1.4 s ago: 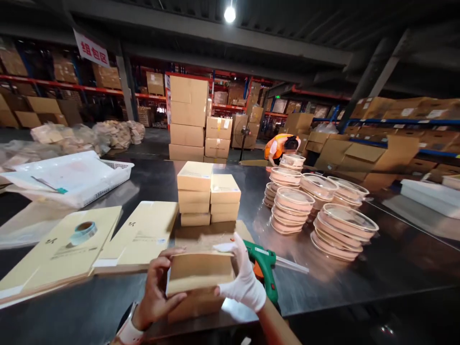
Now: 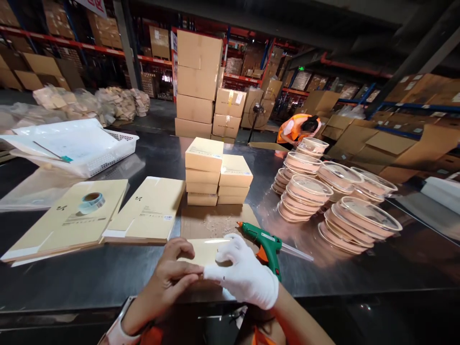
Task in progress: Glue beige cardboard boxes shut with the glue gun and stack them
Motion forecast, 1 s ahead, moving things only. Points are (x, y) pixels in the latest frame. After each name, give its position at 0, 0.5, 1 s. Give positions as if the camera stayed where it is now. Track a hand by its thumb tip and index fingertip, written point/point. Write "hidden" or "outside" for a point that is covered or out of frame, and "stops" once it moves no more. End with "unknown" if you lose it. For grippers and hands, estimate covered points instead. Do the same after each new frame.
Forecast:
beige cardboard box: (203, 261) (205, 243) (240, 162)
left hand: (195, 273)/(204, 273) (142, 245)/(143, 222) (200, 162)/(195, 152)
right hand: (215, 271)/(206, 272) (221, 217)/(226, 189) (253, 159)/(255, 162)

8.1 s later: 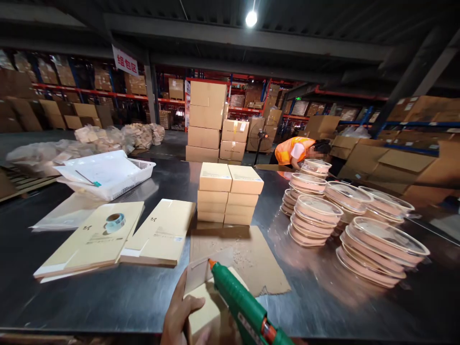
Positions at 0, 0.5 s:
left hand: (204, 316)/(207, 303) (197, 307)/(196, 293)

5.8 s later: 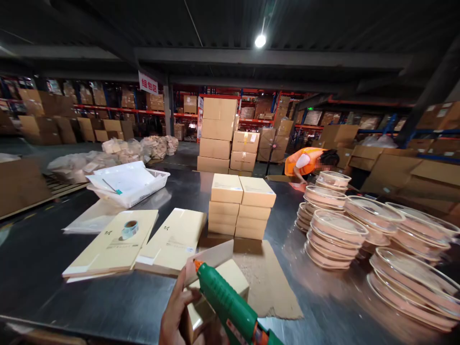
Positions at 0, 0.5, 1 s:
left hand: (205, 311)/(200, 294) (196, 306)/(193, 291) (206, 304)/(204, 284)

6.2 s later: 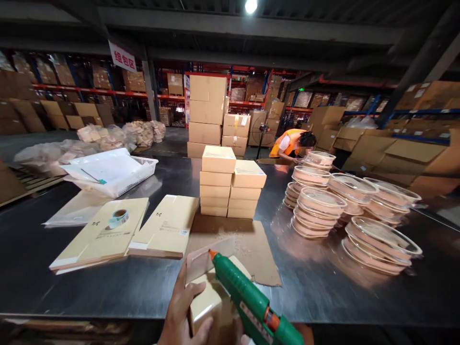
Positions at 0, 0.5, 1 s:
green glue gun: hidden (283, 270) (278, 258)
beige cardboard box: (214, 297) (216, 303) (224, 315)
left hand: (209, 310)/(207, 283) (196, 304)/(196, 281) (206, 303)/(203, 287)

